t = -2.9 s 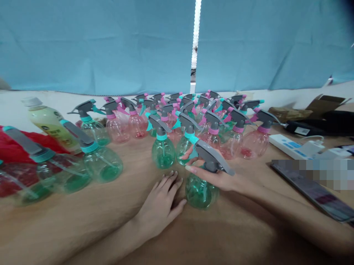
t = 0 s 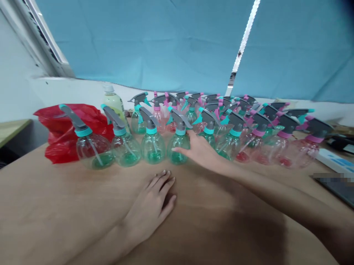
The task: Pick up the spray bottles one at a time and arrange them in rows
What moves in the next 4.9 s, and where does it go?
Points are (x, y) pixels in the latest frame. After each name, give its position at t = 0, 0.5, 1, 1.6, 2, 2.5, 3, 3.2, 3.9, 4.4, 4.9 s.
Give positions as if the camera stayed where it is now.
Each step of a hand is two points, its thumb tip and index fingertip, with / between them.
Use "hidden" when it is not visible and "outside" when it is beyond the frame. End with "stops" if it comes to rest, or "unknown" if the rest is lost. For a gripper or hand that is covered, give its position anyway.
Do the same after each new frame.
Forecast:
green spray bottle with grey trigger: (207, 136) (207, 136) (205, 141) (211, 153) (238, 189) (267, 193) (258, 189) stops
left hand: (173, 195)/(175, 180) (190, 186)/(191, 174) (193, 185)/(196, 176) (193, 184)/(196, 175) (230, 210)/(224, 177) (232, 183)/(234, 176) (238, 173)/(241, 178) (239, 173)/(242, 179) (236, 174)/(241, 178) (238, 172)/(242, 177) (245, 186)/(242, 174)
right hand: (174, 148)/(183, 132) (212, 145)/(214, 141) (206, 139)/(212, 128) (207, 148)/(214, 140) (240, 189)/(243, 169) (259, 174)/(255, 168) (256, 173)/(257, 169) (257, 172)/(258, 168) (256, 172)/(254, 167) (256, 171)/(253, 167) (254, 172)/(253, 164)

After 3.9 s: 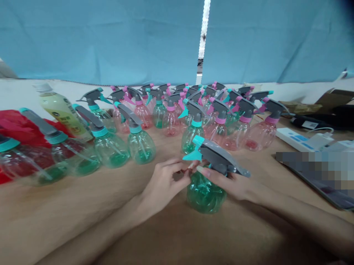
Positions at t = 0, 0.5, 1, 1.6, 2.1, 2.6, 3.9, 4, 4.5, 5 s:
green spray bottle with grey trigger: (207, 185) (208, 186) (206, 185) (215, 179) (212, 162) stops
left hand: (190, 172)/(197, 174) (191, 170)/(197, 173) (197, 183)/(198, 170) (224, 209)/(216, 163) (190, 191)/(188, 166) (188, 188)/(189, 168) (185, 179)/(184, 163) stops
right hand: (199, 170)/(199, 165) (200, 169)/(199, 164) (198, 170)/(199, 161) (207, 165)/(197, 150) (203, 149)/(197, 144) (203, 147)/(199, 148) (204, 146)/(197, 140) stops

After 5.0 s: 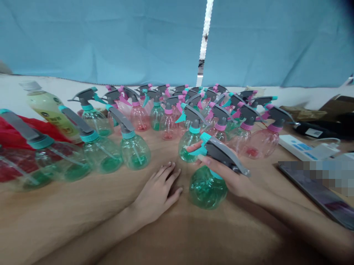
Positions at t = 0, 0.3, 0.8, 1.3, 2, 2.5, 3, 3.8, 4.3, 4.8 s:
green spray bottle with grey trigger: (209, 181) (209, 182) (209, 184) (210, 183) (210, 183) (210, 183) (210, 183) (212, 183) (214, 182) (217, 181)
right hand: (201, 159)/(192, 150) (201, 158)/(195, 154) (202, 157)/(200, 163) (201, 158)/(193, 152) (202, 159)/(192, 151) (202, 160)/(193, 150) (201, 158)/(195, 154) (205, 155)/(199, 161) (203, 160)/(198, 156) (204, 160)/(198, 156)

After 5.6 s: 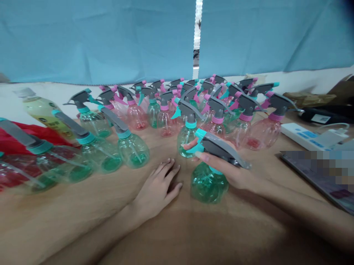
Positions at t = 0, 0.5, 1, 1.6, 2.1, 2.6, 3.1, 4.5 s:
right hand: (199, 157)/(193, 153) (197, 156)/(192, 152) (199, 153)/(204, 163) (199, 155)/(193, 150) (199, 155)/(194, 152) (200, 155)/(193, 151) (199, 158)/(199, 158) (211, 189)/(214, 158)

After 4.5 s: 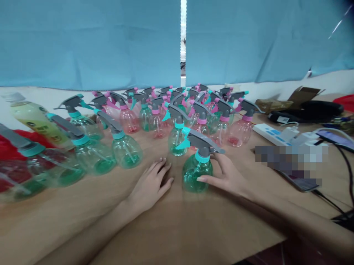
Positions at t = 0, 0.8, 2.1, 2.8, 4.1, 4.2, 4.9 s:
green spray bottle with grey trigger: (198, 169) (158, 154) (152, 141) stops
green spray bottle with grey trigger: (178, 137) (178, 137) (178, 137) (178, 139) (218, 174) (220, 173) (207, 155)
left hand: (172, 178)/(171, 165) (160, 205)/(162, 188) (159, 205)/(162, 187) (163, 195)/(166, 181) (225, 195)/(213, 156) (227, 195)/(215, 156) (199, 182)/(193, 154)
right hand: (198, 178)/(199, 152) (154, 161)/(165, 144) (171, 150)/(173, 143) (173, 138)/(183, 128) (210, 160)/(200, 138) (210, 158)/(200, 141) (195, 138)/(190, 137)

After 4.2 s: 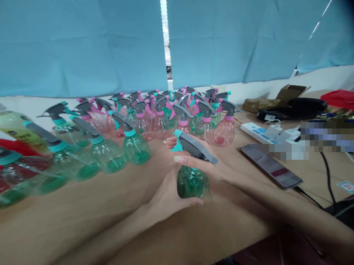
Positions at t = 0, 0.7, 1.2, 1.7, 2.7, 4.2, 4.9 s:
green spray bottle with grey trigger: (192, 176) (173, 151) (165, 145) (161, 142) (165, 147) (167, 152) (161, 147)
left hand: (203, 197)/(193, 158) (181, 185)/(175, 158) (172, 184)/(170, 165) stops
right hand: (175, 162)/(170, 145) (166, 142)/(165, 141) (166, 140)/(170, 142) (166, 138)/(175, 144) (168, 142)/(167, 140) (170, 145)/(168, 147) (168, 141)/(170, 145)

